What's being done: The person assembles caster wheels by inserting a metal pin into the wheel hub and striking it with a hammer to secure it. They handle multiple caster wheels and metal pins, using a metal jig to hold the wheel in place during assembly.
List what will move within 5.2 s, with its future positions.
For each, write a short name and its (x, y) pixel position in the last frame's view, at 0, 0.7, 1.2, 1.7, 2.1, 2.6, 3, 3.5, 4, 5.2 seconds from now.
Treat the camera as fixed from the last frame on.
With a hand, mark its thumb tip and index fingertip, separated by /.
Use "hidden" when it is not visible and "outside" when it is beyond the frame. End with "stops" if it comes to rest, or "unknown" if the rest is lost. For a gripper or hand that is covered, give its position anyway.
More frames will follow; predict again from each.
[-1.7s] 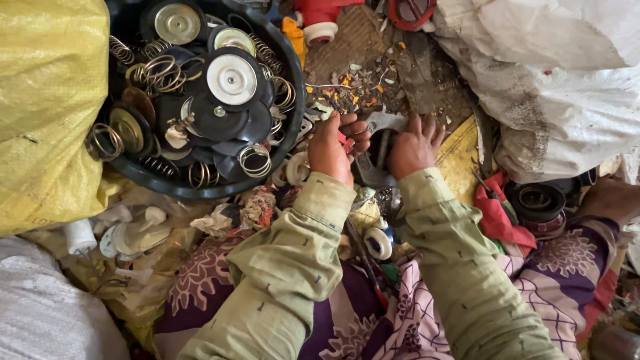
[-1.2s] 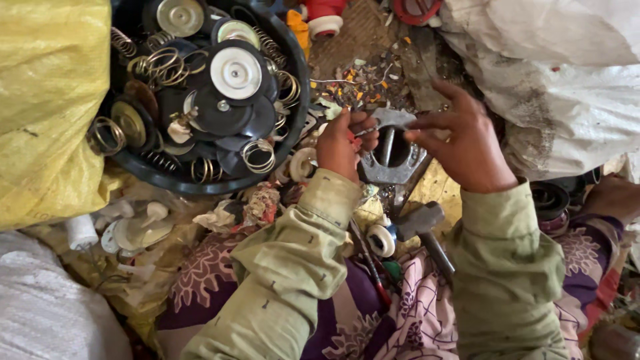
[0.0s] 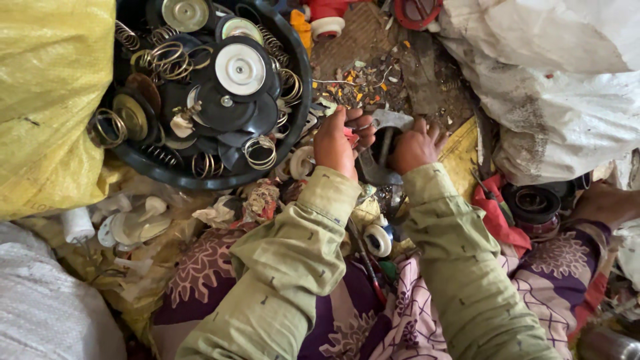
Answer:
right hand: (395, 144)/(402, 135) (395, 149)/(391, 132) (380, 132)/(385, 126) (377, 134)/(382, 122) (377, 133)/(385, 122) (383, 143)/(391, 126) (380, 133)/(388, 120) (372, 135)/(379, 114) (386, 136)/(403, 117) (377, 130)/(382, 117)

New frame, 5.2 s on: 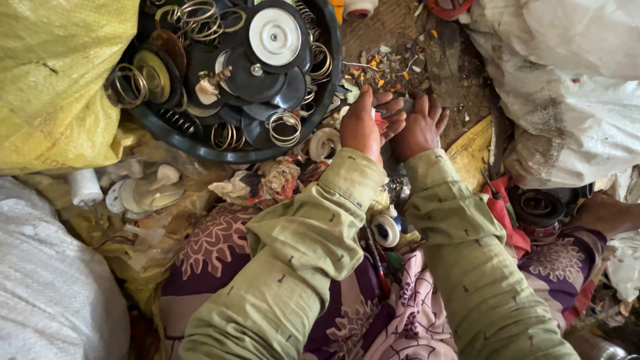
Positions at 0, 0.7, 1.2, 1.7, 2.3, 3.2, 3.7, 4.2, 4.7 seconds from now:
right hand: (393, 121)/(399, 108) (392, 127)/(404, 107) (412, 128)/(429, 110) (394, 130)/(403, 116) (393, 123)/(401, 110) (390, 126)/(400, 104) (392, 125)/(400, 109) (420, 133)/(425, 115) (392, 126)/(399, 108)

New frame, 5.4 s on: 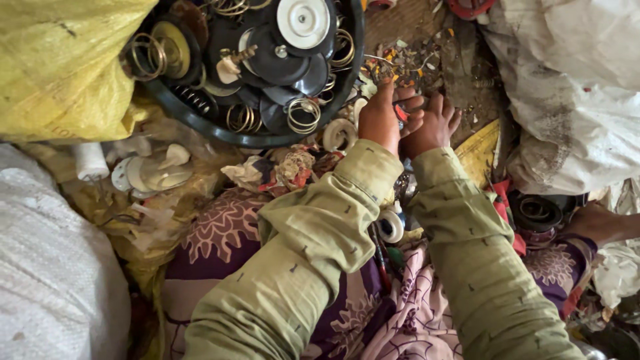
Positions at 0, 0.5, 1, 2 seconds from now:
right hand: (407, 122)/(416, 103) (402, 124)/(416, 102) (409, 129)/(421, 108) (435, 217)/(441, 205)

